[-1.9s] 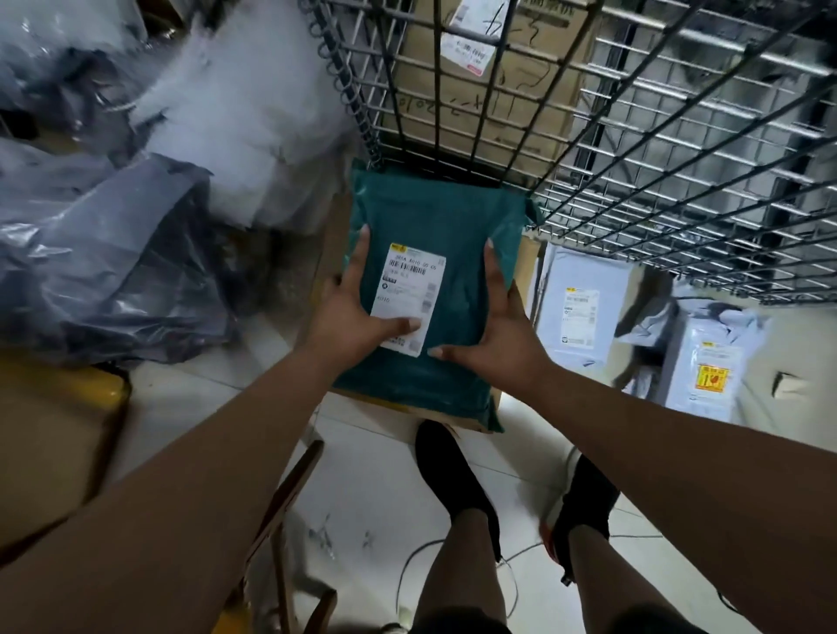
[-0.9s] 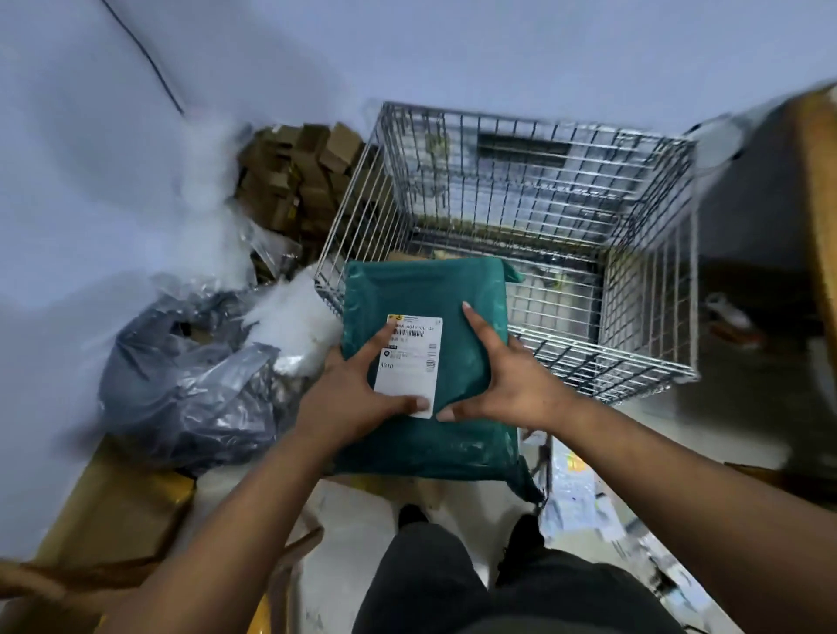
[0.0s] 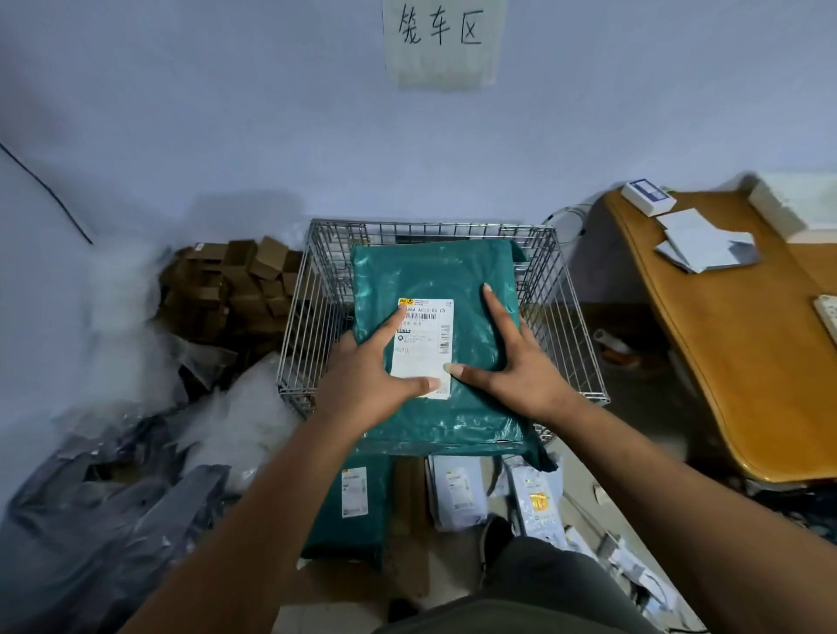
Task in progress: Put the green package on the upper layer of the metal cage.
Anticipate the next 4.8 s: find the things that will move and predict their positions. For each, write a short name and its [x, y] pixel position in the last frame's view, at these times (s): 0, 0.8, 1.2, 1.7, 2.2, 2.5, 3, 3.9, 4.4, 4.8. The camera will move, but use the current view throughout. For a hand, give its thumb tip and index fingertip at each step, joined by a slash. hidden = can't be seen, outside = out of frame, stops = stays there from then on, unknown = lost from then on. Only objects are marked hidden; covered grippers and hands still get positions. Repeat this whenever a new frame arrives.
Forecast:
green plastic mailer package: [438, 348] [454, 274] [429, 262] [389, 262] [417, 280] [425, 269] [440, 287] [411, 315] [388, 328] [386, 328]
left hand: [438, 381]/[400, 300] [436, 278]/[388, 229] [437, 291]/[379, 258] [364, 295]/[314, 266] [377, 301]/[351, 261] [396, 276]/[391, 253] [437, 308]/[411, 276] [405, 332]/[388, 308] [392, 337]/[386, 324] [390, 334]/[380, 326]
right hand: [452, 370]/[487, 284] [486, 278]/[516, 233] [451, 267]/[505, 246] [453, 251]/[485, 248] [460, 272]/[459, 221] [461, 272]/[462, 230] [454, 294]/[464, 265] [420, 322]/[432, 300] [403, 342]/[410, 315] [400, 335]/[407, 320]

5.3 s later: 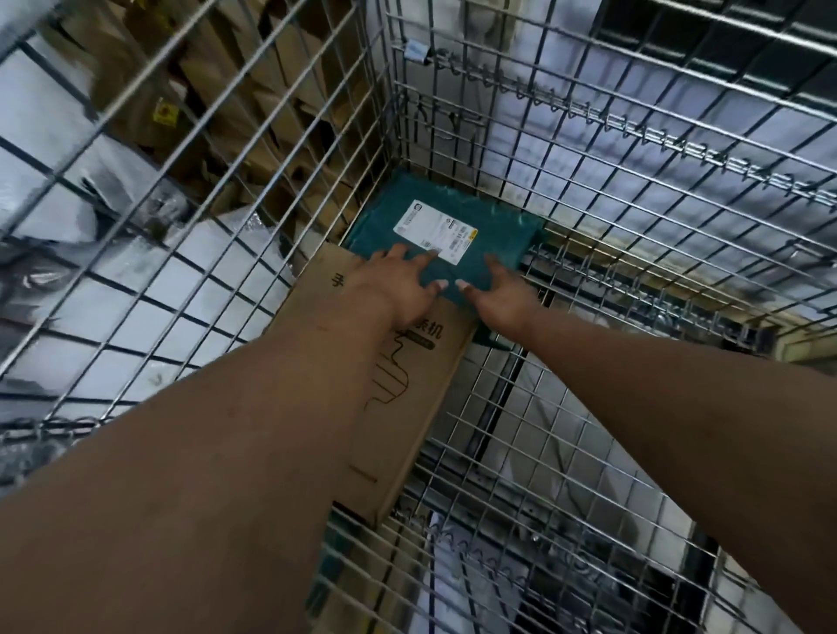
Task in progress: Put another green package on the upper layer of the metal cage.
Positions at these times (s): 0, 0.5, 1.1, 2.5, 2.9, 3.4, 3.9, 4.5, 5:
green plastic mailer package: [332, 556] [332, 556] [332, 556] [301, 570] [295, 561] [251, 564] [95, 619] outside hidden
left hand: [443, 278]/[431, 244] [356, 324]/[367, 247] unknown
right hand: [456, 280]/[487, 252] [337, 355]/[372, 241] outside outside/[284, 518] outside/[313, 523] outside/[244, 572] outside unknown

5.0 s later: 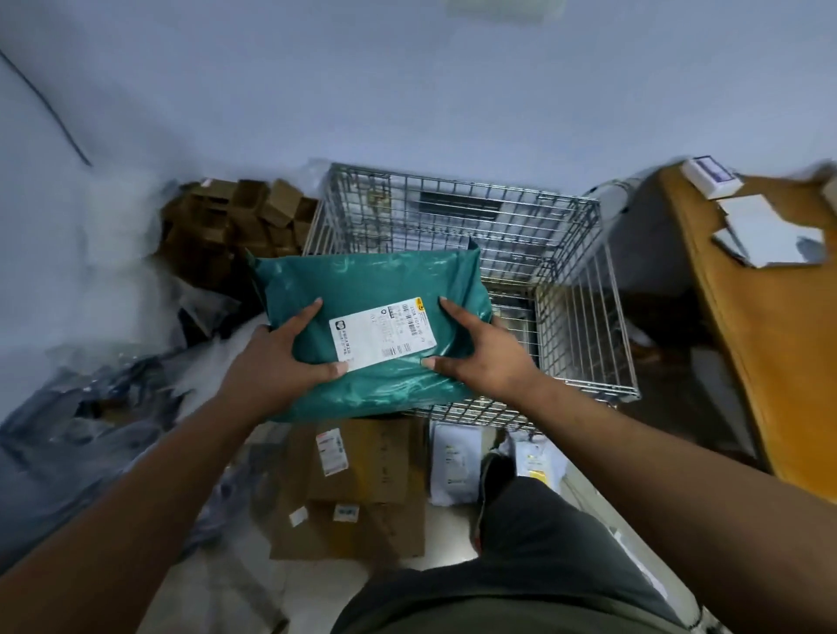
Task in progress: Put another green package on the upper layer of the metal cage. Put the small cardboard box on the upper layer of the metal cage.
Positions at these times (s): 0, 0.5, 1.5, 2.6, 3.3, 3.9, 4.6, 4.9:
green plastic mailer package: [375, 332] [437, 300] [388, 337] [355, 350] [385, 332] stops
left hand: [355, 364]/[326, 294] [446, 299]/[416, 252] [408, 325]/[363, 294] [383, 332]/[370, 317] [334, 384]/[326, 350] [331, 501]/[311, 470] [347, 474]/[314, 458] [323, 487]/[291, 462]
right hand: [431, 358]/[451, 295] [497, 296]/[509, 255] [435, 306]/[429, 275] [384, 335]/[367, 316] [351, 376]/[343, 353] [387, 496]/[388, 453] [383, 477]/[398, 437] [375, 488]/[393, 441]

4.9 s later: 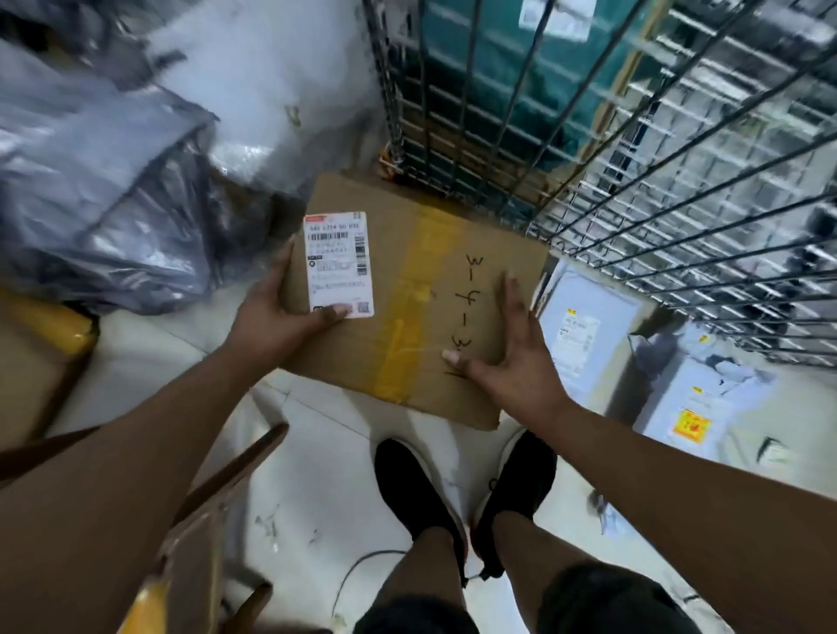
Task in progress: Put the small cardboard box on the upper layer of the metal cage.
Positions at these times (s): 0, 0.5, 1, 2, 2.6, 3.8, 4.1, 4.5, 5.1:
small cardboard box marked 3-4-3011: [416, 301] [256, 262] hidden hidden hidden outside outside outside outside
left hand: [348, 307]/[300, 236] outside unknown

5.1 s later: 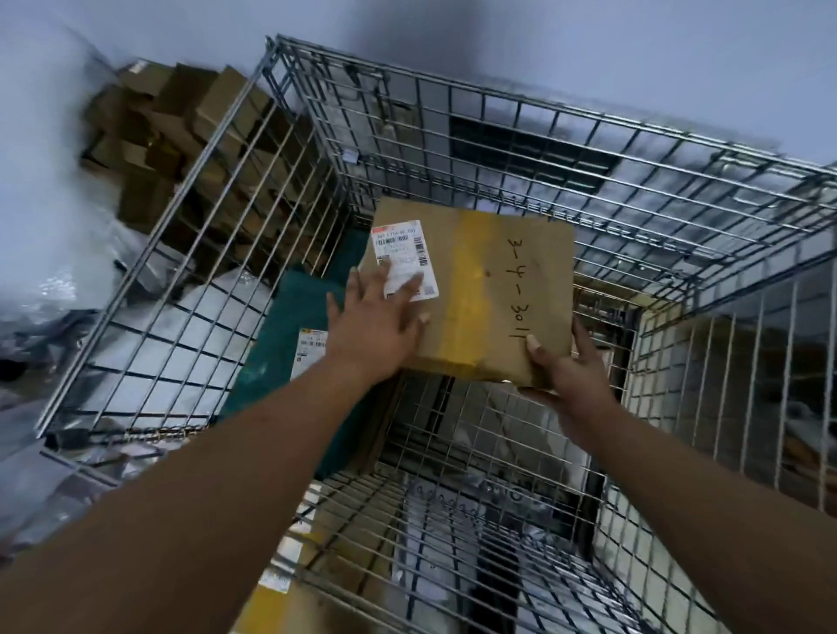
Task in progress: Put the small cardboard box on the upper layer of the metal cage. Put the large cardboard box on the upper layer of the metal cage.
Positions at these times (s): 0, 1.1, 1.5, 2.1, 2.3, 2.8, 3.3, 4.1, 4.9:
small cardboard box marked 3-4-3011: [471, 290] [394, 245] [393, 262] [376, 259] stops
large cardboard box marked 3-5-2001: [320, 562] [320, 562] [320, 562] [320, 562] [320, 562] [320, 562] [320, 562] [307, 530] outside
left hand: [426, 314]/[416, 269] [392, 295]/[375, 283] [383, 302]/[371, 289] [311, 359]/[303, 314] [206, 425]/[222, 370] outside/[128, 564] [245, 590]/[214, 534] [250, 560]/[208, 522] outside
right hand: [523, 341]/[559, 312] [412, 289]/[460, 272] [414, 317]/[444, 286] [324, 369]/[325, 313] [229, 426]/[237, 364] outside/[184, 607] [310, 600]/[337, 535] [324, 572]/[355, 520] outside/[243, 626]

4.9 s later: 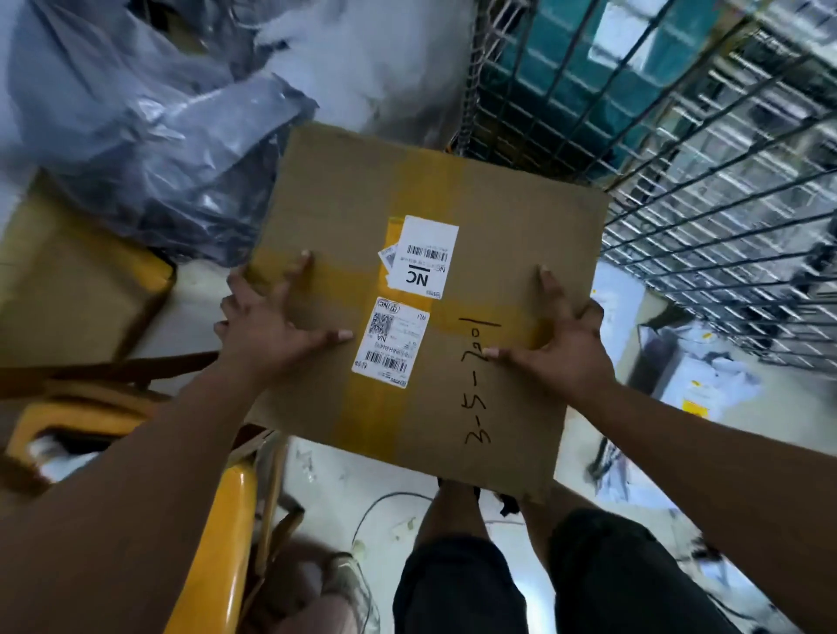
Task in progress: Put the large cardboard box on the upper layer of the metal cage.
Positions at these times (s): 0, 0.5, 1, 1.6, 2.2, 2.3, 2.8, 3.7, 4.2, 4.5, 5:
large cardboard box marked 3-5-2001: [418, 311] [395, 285] [431, 263] outside hidden hidden outside outside outside outside outside
left hand: [349, 329]/[301, 249] [259, 333]/[174, 176] [115, 317]/outside unknown
right hand: [488, 352]/[550, 265] [547, 411]/[650, 211] [831, 546]/outside unknown

